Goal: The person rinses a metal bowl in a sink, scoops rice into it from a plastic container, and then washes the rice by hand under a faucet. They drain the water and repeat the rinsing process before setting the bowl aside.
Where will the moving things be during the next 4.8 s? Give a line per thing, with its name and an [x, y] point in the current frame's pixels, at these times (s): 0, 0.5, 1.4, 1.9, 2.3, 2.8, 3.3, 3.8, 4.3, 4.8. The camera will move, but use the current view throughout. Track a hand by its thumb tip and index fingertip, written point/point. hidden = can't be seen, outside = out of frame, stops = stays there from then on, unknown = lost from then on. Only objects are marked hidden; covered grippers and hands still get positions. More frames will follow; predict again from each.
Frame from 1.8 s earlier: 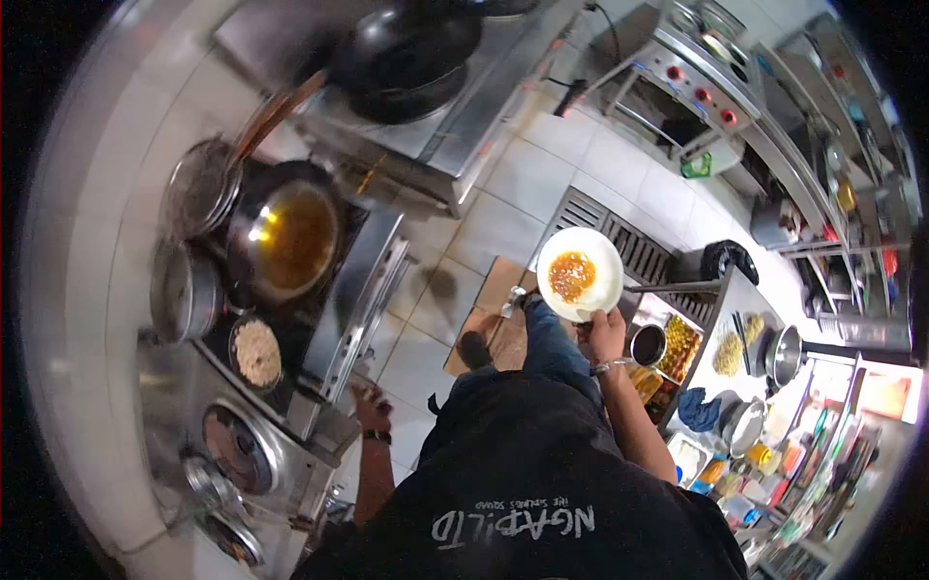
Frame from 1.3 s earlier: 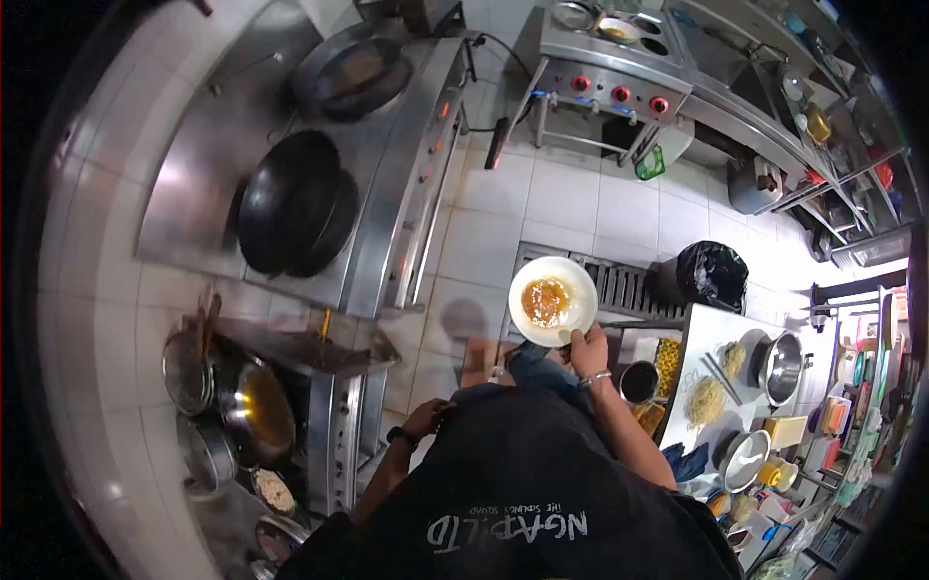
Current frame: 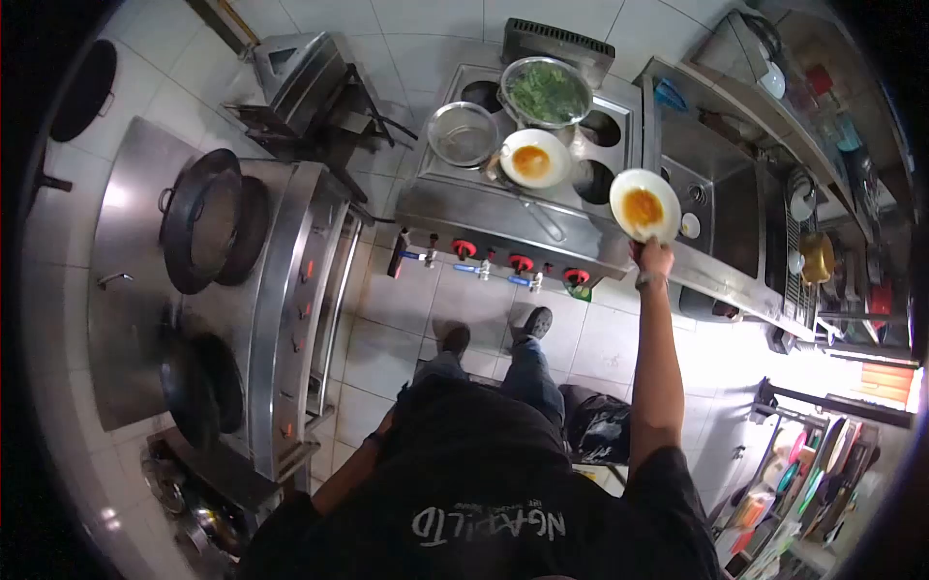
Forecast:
white bowl with orange sauce: [644, 206] [610, 123] stops
stainless steel mixing bowl: [619, 565] [619, 565] [619, 565] [619, 565] [615, 566] [794, 297] [757, 214] [754, 208] [770, 198] [775, 200]
left hand: [410, 396]/[422, 396] [467, 381]/[471, 384] [521, 299]/[511, 307] [647, 298]/[638, 288] [759, 388]/[752, 383] [781, 294]/[777, 288] [744, 224]/[741, 220] [742, 216]/[739, 214] [761, 197]/[759, 196] [771, 195]/[768, 192]
right hand: [649, 231]/[643, 235] [620, 138]/[613, 140] [639, 379]/[636, 385] [665, 477]/[658, 468] [610, 550]/[611, 546] [791, 329]/[782, 336] [791, 170]/[782, 179] [774, 151]/[774, 158] [763, 191]/[758, 190] [757, 183]/[754, 176]

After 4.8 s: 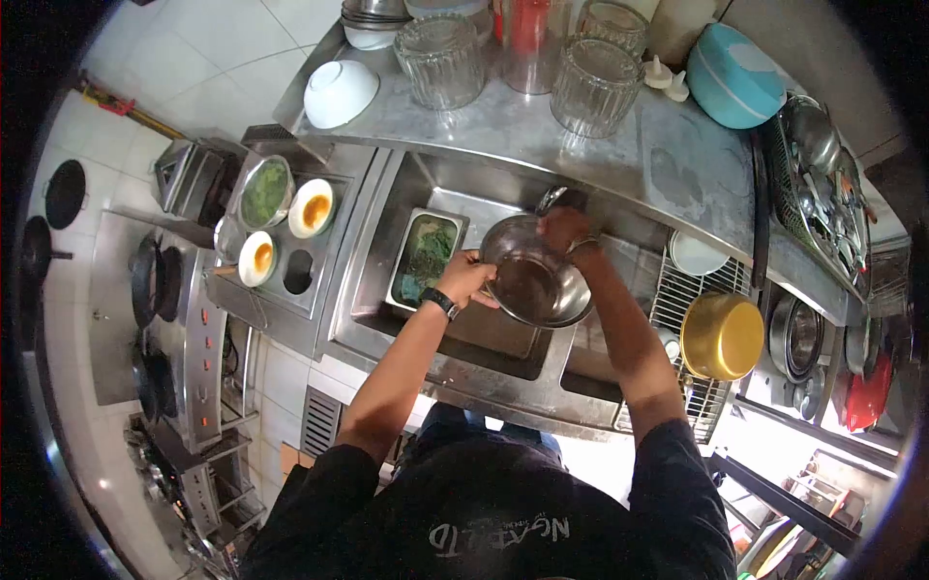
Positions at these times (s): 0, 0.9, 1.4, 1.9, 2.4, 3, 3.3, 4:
stainless steel mixing bowl: [536, 270] [549, 255] [526, 253] [502, 260] [488, 280] [605, 377] [757, 467] [722, 520]
left hand: [499, 267]/[489, 263] [498, 254]/[499, 251] [473, 267]/[476, 256] [450, 270]/[453, 260] [431, 286]/[418, 282] [540, 381]/[540, 373] [722, 456]/[723, 455] [700, 527]/[702, 522]
right hand: [540, 235]/[544, 224] [509, 250]/[514, 250] [627, 184]/[631, 182] [592, 269]/[602, 255] [580, 507]/[598, 503] [576, 542]/[562, 540] [598, 553]/[588, 552] [692, 570]/[683, 568]

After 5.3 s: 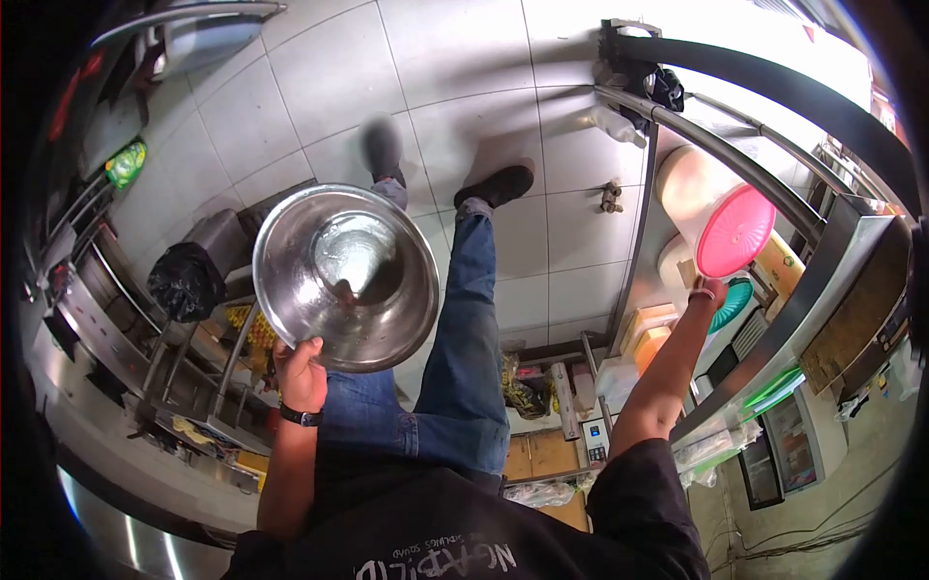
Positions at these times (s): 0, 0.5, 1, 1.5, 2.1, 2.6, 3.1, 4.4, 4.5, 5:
stainless steel mixing bowl: [345, 277] [349, 278] [355, 280] [362, 282] [377, 284] [406, 293] [439, 325] [442, 368] [440, 367] [433, 364]
round pink lid: [736, 231] [732, 228] [724, 235] [722, 233] [736, 230] [736, 230] [736, 230] [724, 175] [725, 174] [737, 167]
round teal lid: [730, 303] [730, 303] [730, 303] [730, 303] [724, 303] [738, 326] [744, 237] [743, 194] [744, 200] [744, 210]
left hand: [314, 337]/[303, 318] [317, 337]/[305, 314] [320, 338]/[307, 309] [325, 338]/[314, 317] [336, 339]/[328, 317] [369, 349]/[360, 325] [397, 375]/[390, 356] [410, 414]/[402, 397] stops
right hand: [718, 262]/[716, 262] [688, 231]/[707, 230] [680, 254]/[708, 253] [690, 267]/[710, 244] [687, 295]/[708, 301] [718, 331]/[727, 338] [711, 247]/[728, 238] [731, 231]/[710, 234] [720, 256]/[707, 243] [724, 237]/[709, 243]

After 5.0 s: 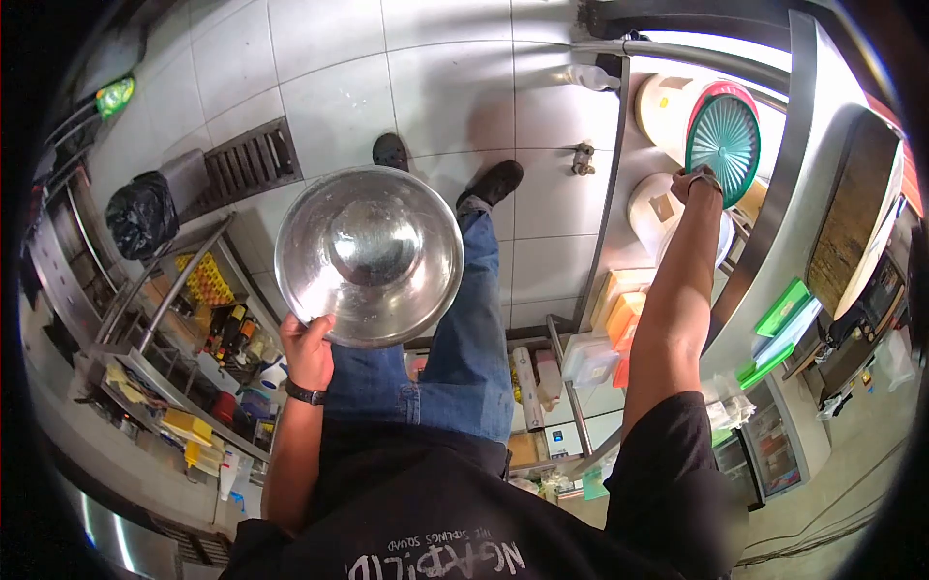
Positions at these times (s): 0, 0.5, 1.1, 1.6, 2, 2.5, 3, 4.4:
stainless steel mixing bowl: [369, 257] [361, 256] [357, 256] [353, 250] [375, 250] [366, 259] [380, 261] [368, 235]
round pink lid: [711, 96] [714, 91] [741, 139] [530, 312] [729, 340] [744, 346] [744, 346] [702, 374]
round teal lid: [723, 148] [728, 138] [756, 179] [629, 346] [749, 364] [747, 348] [747, 348] [695, 400]
left hand: [326, 314]/[320, 297] [324, 314]/[317, 299] [322, 317]/[316, 306] [307, 304]/[298, 281] [320, 305]/[311, 284] [328, 313]/[320, 292] [342, 313]/[334, 297] [311, 291]/[306, 272]
right hand: [704, 170]/[689, 180] [704, 166]/[694, 169] [746, 195]/[741, 187] [641, 378]/[643, 353] [725, 400]/[729, 405] [730, 118]/[727, 121] [704, 119]/[707, 117] [674, 413]/[655, 412]

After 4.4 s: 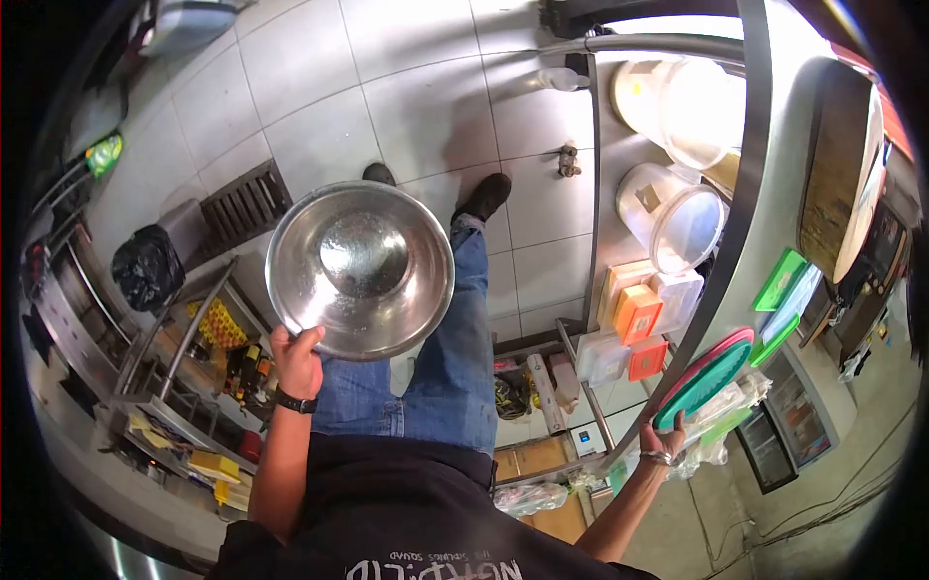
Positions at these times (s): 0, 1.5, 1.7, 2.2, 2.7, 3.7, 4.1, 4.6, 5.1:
stainless steel mixing bowl: [360, 270] [381, 280] [388, 280] [400, 274] [723, 341] [739, 382] stops
round pink lid: [707, 358] [681, 102] [674, 103] [670, 97] hidden hidden hidden hidden hidden
round teal lid: [704, 384] [707, 119] [703, 118] [700, 129] [700, 129] [700, 129] [700, 129] [700, 129] hidden
clear plastic rice container: [671, 217] [671, 217] [671, 217] [672, 215] [679, 248] [657, 574] outside outside outside
small clear measuring cup: hidden hidden hidden hidden hidden [694, 572] [494, 391] [568, 413] [518, 407]
left hand: [316, 327]/[309, 309] [343, 331]/[337, 316] [350, 332]/[344, 319] [357, 331]/[348, 317] [637, 402]/[652, 371] outside unknown
right hand: [685, 400]/[667, 402] [691, 147]/[690, 143] [686, 143]/[685, 149] [660, 228]/[632, 218] [581, 286]/[577, 281] [646, 539]/[698, 526] [520, 468]/[487, 445] [621, 494]/[638, 475] [542, 442]/[556, 429]

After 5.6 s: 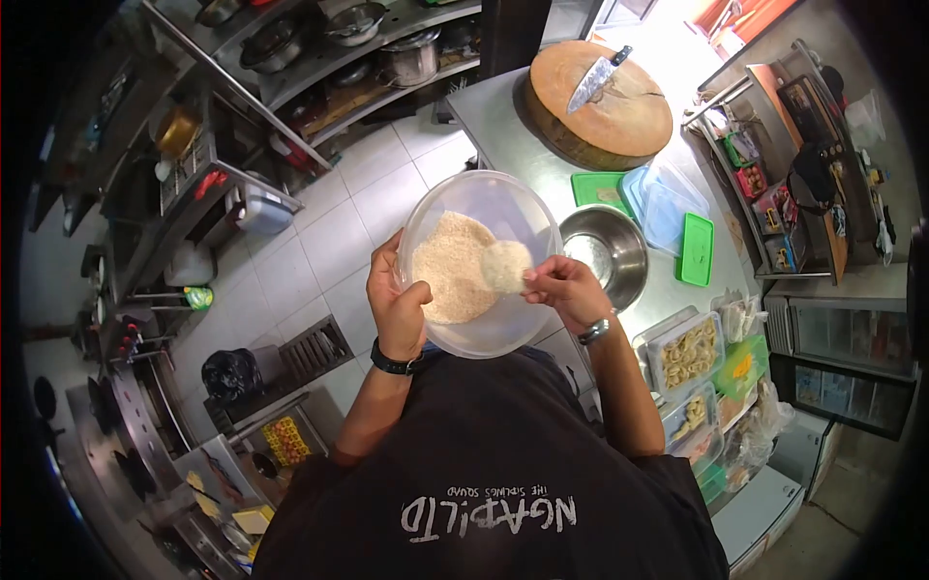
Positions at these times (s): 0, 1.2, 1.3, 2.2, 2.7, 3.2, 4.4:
clear plastic rice container: [479, 264] [486, 273] [479, 274] [501, 263] [509, 269] [508, 260] [512, 261]
small clear measuring cup: [505, 265] [470, 282] [467, 304] [614, 253] [505, 249] [516, 261] [491, 239]
left hand: [425, 285]/[412, 232] [451, 282]/[444, 264] [447, 283]/[439, 265] [463, 268]/[456, 246] [486, 265]/[475, 246] [479, 260]/[467, 242] [480, 271]/[481, 246]
right hand: [533, 273]/[539, 274] [483, 281]/[486, 280] [473, 294]/[479, 293] [616, 266]/[620, 268] [513, 259]/[512, 254] [545, 265]/[547, 263] [500, 253]/[497, 247]

